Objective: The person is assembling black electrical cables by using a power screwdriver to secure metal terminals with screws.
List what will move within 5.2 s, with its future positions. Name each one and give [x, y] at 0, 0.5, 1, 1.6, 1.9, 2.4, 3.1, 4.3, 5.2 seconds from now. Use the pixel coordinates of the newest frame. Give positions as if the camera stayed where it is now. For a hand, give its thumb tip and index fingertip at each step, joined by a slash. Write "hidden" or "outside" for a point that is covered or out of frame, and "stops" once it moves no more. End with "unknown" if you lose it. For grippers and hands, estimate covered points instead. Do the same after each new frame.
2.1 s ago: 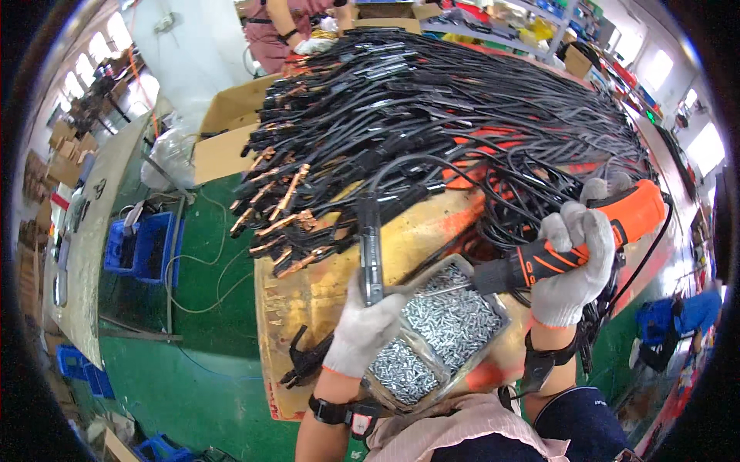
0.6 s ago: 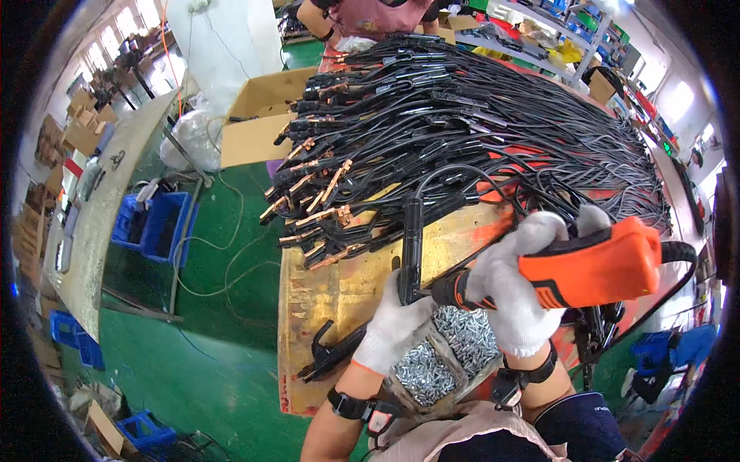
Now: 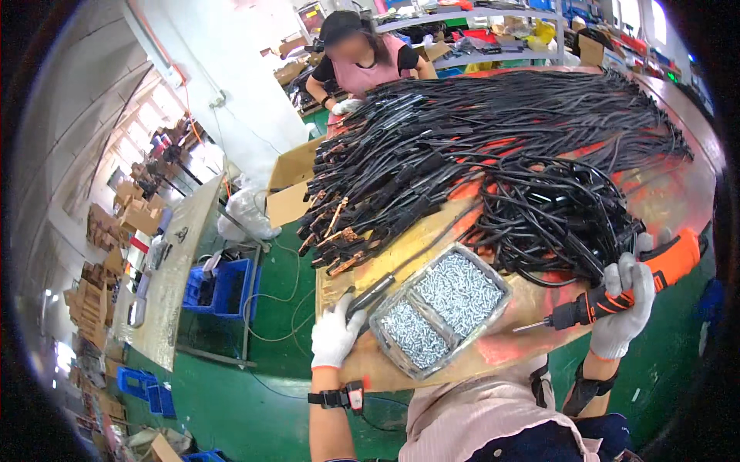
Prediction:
orange and black power screwdriver: [627, 286] [620, 273] [612, 280] [600, 287] [589, 254] [534, 360] [520, 329] [414, 337] [425, 339]
two-compartment tray of screws: [439, 310] [439, 310] [439, 310] [439, 310] [439, 310] [439, 310] [464, 316] [337, 341] [374, 306]
black electrode holder with cable: [365, 298] [369, 301] [367, 296] [368, 302] [375, 308] [392, 333] [436, 350] stops
black electrode holder with cable: [364, 316] [364, 316] [364, 316] [371, 314] [379, 320] [395, 349] hidden hidden [449, 377]
left hand: [362, 316]/[347, 297] [363, 344]/[340, 318] [363, 338]/[338, 311] [373, 342]/[341, 315] [383, 356]/[353, 329] [381, 378]/[375, 351] [429, 320]/[411, 326] [306, 350]/[307, 360] [355, 286]/[348, 281]
right hand: [637, 268]/[638, 248] [619, 262]/[629, 235] [623, 256]/[624, 218] [606, 272]/[603, 258] [575, 252]/[582, 213] [511, 360]/[536, 333] [497, 335]/[527, 320] [385, 353]/[424, 330] [396, 331]/[435, 337]

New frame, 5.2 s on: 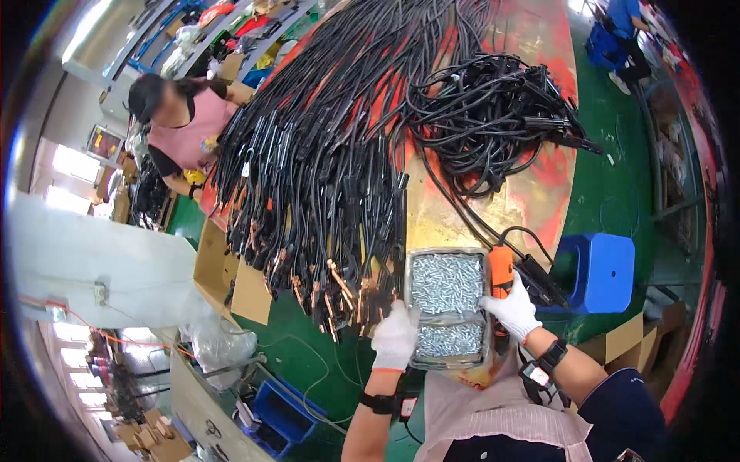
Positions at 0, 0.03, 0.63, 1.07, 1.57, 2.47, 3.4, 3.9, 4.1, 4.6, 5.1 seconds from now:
orange and black power screwdriver: [502, 281] [498, 277] [581, 356] [558, 352] hidden hidden hidden hidden hidden hidden [295, 410]
two-compartment tray of screws: [449, 306] [443, 303] [433, 290] stops
blue plastic stool: [598, 274] [598, 274] [598, 274] [598, 274] [598, 274] [598, 274] [524, 309] [481, 369] [453, 363] [399, 363] [399, 363]
left hand: [415, 311]/[400, 314] [411, 307]/[396, 310] [372, 373]/[372, 371] [387, 368]/[389, 352] unknown
right hand: [482, 301]/[502, 273] [480, 297]/[499, 270] [587, 344]/[595, 338] [560, 345]/[562, 345] [513, 271]/[516, 266] [565, 322]/[558, 323] [508, 343]/[499, 334] [429, 359]/[438, 355] [402, 369]/[415, 368] [322, 388]/[325, 379] [270, 403]/[280, 378]

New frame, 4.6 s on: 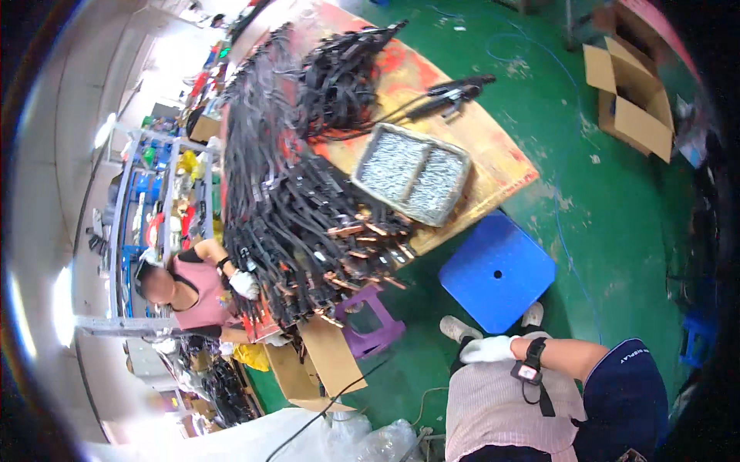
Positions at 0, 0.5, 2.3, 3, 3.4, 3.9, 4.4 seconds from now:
orange and black power screwdriver: hidden [413, 342] hidden [472, 133] [468, 149] [437, 149] [405, 157]
black cable with copper-jawed clamp: hidden hidden hidden hidden hidden [363, 239] [329, 246]
right hand: [464, 362]/[463, 358] [380, 365]/[365, 328] unknown

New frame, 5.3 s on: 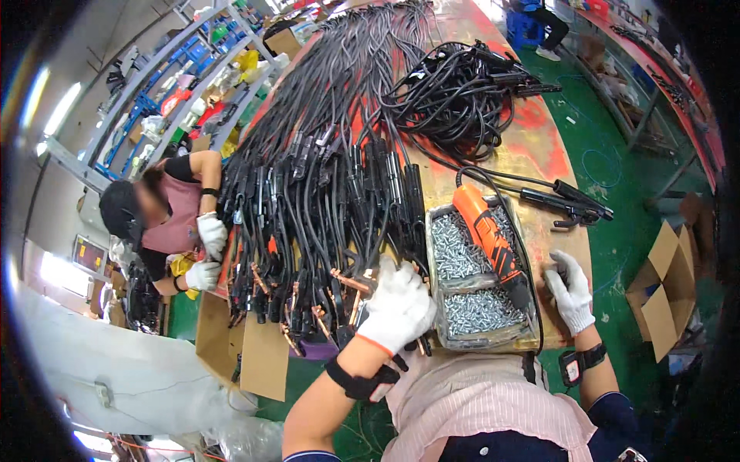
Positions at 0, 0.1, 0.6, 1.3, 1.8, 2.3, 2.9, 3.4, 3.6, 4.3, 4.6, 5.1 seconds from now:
black cable with copper-jawed clamp: [364, 286] [362, 286] [360, 286] [362, 286] [347, 291] [341, 280] [341, 280] [341, 280] [341, 280] hidden hidden hidden
black cable with copper-jawed clamp: hidden hidden hidden hidden hidden hidden [394, 287] [387, 283] [381, 295] [340, 263] [346, 260] [332, 256]
black cable with clamp and loose handle sleeve: hidden hidden hidden [415, 206] [415, 206] [415, 206] [415, 206] [415, 206] [415, 206] [415, 206] [415, 206] [412, 220]
left hand: [428, 297]/[414, 293] [426, 298]/[411, 298] [423, 333]/[397, 321] [444, 305]/[417, 295] [346, 298]/[346, 290] [437, 309]/[443, 282] [431, 298]/[426, 256] [421, 301]/[411, 272] [419, 317]/[410, 297] [342, 278]/[332, 263] [351, 279]/[339, 250] [410, 307]/[413, 286]
right hand: [551, 275]/[555, 255] [549, 277]/[553, 257] [549, 281]/[550, 266] [546, 294]/[547, 279] [547, 293]/[548, 278] [543, 293]/[545, 279] [542, 293]/[543, 280] [544, 292]/[544, 280] [543, 295]/[544, 282] [550, 290]/[550, 276] [540, 239]/[534, 200] [401, 189]/[431, 154]

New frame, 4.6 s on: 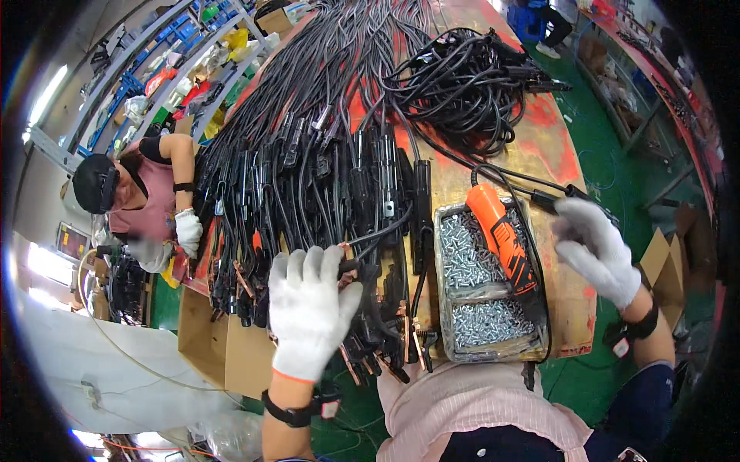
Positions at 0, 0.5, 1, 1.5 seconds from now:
black cable with copper-jawed clamp: [345, 263] [328, 258] stops
black cable with clamp and loose handle sleeve: [422, 214] [418, 219] [397, 254] [482, 262]
left hand: [349, 286]/[338, 253] [411, 313]/[415, 290] [405, 346]/[396, 337] [444, 307]/[434, 279]
right hand: [560, 251]/[556, 208] [407, 183]/[439, 145] [391, 177]/[386, 182] [452, 166]/[453, 181]

